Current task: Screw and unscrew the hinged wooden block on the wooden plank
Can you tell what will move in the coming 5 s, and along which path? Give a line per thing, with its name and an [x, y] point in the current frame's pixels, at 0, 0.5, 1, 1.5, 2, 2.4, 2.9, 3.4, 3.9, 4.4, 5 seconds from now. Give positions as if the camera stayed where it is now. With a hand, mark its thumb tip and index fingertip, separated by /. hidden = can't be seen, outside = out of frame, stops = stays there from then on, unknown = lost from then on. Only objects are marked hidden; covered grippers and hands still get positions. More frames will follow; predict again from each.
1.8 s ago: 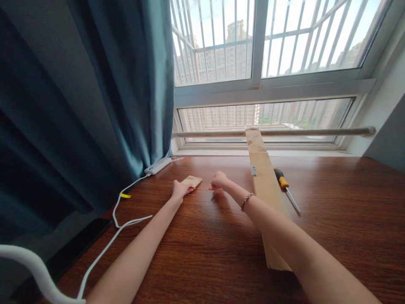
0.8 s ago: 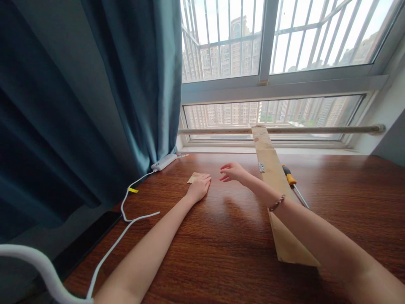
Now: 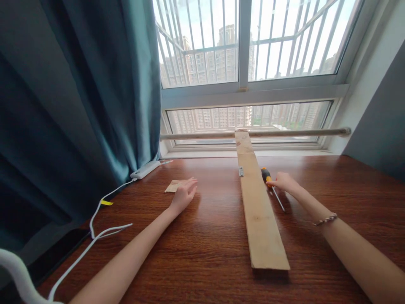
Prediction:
black and yellow screwdriver: [271, 184] [272, 167] [275, 142] [271, 145] [267, 148] [267, 148] [267, 148] [266, 148] [263, 148] stops
left hand: [197, 187]/[201, 182] [244, 166]/[243, 170] [241, 168]/[242, 171] [242, 169]/[240, 172] [243, 168]/[243, 173] [244, 168]/[241, 173] [242, 168]/[238, 174] [241, 170]/[239, 170] stops

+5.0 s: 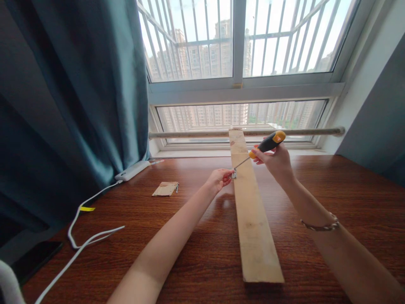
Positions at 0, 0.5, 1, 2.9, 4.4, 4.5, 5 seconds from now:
black and yellow screwdriver: [256, 152] [261, 152] [259, 151] hidden [269, 149] [277, 155] [269, 182]
right hand: [252, 150]/[262, 144] [256, 147]/[261, 153] [257, 152]/[261, 146] unknown

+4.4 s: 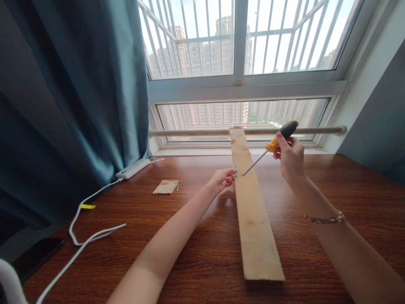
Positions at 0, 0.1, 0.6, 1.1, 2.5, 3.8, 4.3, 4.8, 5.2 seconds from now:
black and yellow screwdriver: [271, 147] [279, 153] [270, 180] [269, 181] [265, 173] stops
small metal screw: hidden hidden hidden hidden [235, 168] [236, 168] [236, 167] [235, 166] [240, 158]
right hand: [276, 135]/[278, 140] [277, 139]/[276, 146] [265, 174]/[268, 173] [263, 175]/[269, 174] [236, 166]/[237, 166] [238, 167]/[235, 167] [238, 168]/[236, 166] [238, 169]/[234, 166] [239, 159]/[238, 158]

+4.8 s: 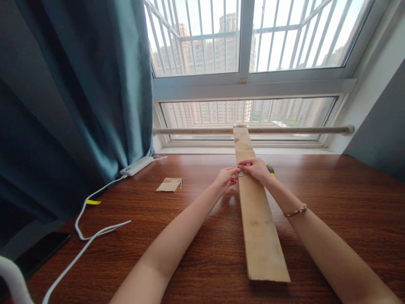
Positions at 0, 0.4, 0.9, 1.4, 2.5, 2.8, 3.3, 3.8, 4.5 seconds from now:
small metal hinge: [240, 172] [239, 172] [234, 165] [165, 177] [168, 182] stops
small metal screw: [239, 165] [244, 157] [247, 155] [245, 156] [247, 159] [247, 159] [240, 163] [218, 188] [183, 183]
left hand: [242, 170]/[241, 171] [243, 170]/[241, 172] [238, 168]/[232, 169] [169, 177]/[167, 177] [168, 178]/[167, 183] [168, 183]/[167, 184] [178, 173]/[178, 172] [220, 194]/[222, 194] [184, 186]/[183, 188]
right hand: [241, 168]/[238, 165] [243, 158]/[243, 157] [246, 156]/[246, 155] [244, 157]/[245, 156] [246, 160]/[247, 158] [247, 159]/[248, 158] [239, 162]/[240, 162] [217, 189]/[218, 190] [215, 184]/[216, 186]

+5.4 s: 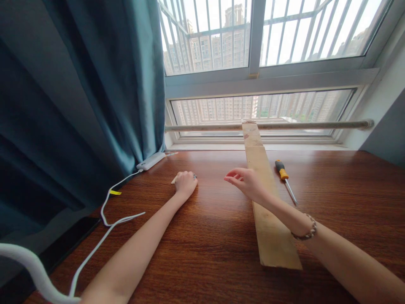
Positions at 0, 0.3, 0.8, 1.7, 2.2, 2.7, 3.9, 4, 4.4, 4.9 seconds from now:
black and yellow screwdriver: [285, 178] [285, 178] [285, 178] [287, 177] [284, 178] [277, 176] [198, 182] [198, 181] [198, 181] [200, 178]
long wooden plank: [263, 182] [263, 182] [268, 186] [201, 158] hidden hidden [164, 162] stops
left hand: [194, 178]/[193, 179] [196, 177]/[194, 178] [251, 188]/[251, 191] [198, 160]/[204, 164] unknown
right hand: [225, 178]/[226, 180] [234, 168]/[234, 171] [273, 180]/[269, 181] [282, 182]/[281, 180] [285, 185]/[287, 187] [279, 184]/[280, 187] [256, 197]/[257, 206] [255, 198]/[256, 207] [255, 199]/[255, 207] [259, 197]/[261, 210]

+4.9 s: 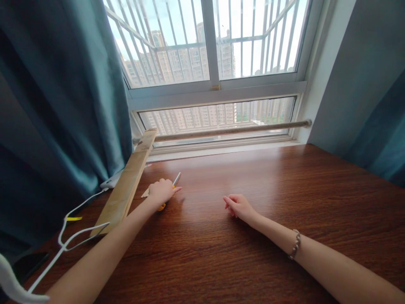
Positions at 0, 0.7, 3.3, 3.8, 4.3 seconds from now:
left hand: [184, 186]/[173, 184] [205, 249]/[199, 206] [224, 240]/[228, 215] [222, 239]/[230, 221] [216, 228]/[222, 214]
right hand: [223, 196]/[227, 208] [229, 194]/[210, 182] unknown

